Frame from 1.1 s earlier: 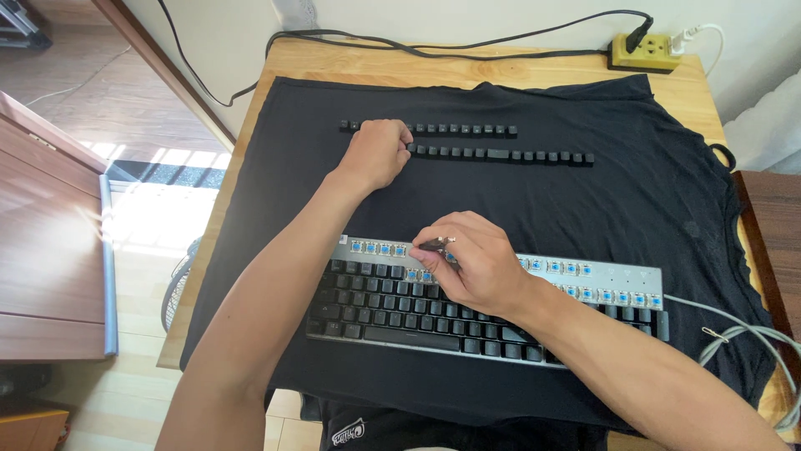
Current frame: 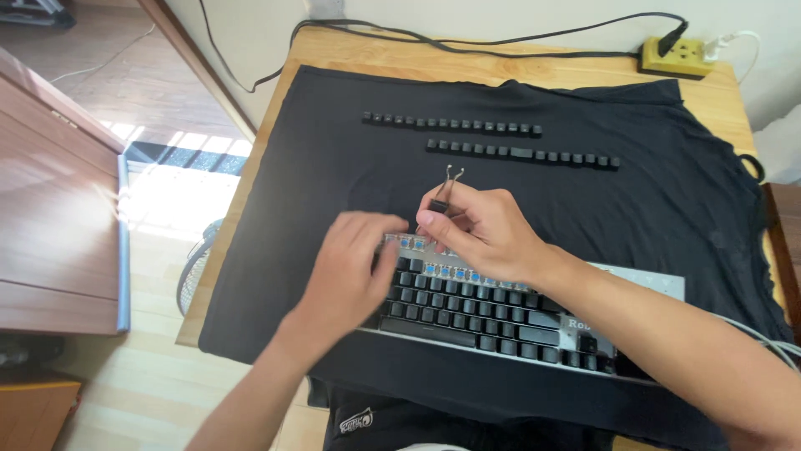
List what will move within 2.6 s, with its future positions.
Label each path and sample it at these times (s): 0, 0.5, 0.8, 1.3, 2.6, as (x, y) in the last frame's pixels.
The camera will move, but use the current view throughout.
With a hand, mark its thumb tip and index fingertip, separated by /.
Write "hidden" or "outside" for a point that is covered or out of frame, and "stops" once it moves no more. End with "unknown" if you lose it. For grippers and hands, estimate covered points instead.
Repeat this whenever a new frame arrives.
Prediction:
black binder clip with wire handles: (439, 204) (407, 259) (417, 263) (405, 262) (423, 260)
left hand: (392, 243)/(407, 223) (390, 268)/(401, 252) (390, 270)/(399, 252) (393, 272)/(400, 252) (419, 271)/(408, 256)
right hand: (427, 218)/(419, 219) (401, 265)/(403, 270) (407, 273)/(397, 254) (403, 268)/(403, 262) (409, 269)/(409, 259)

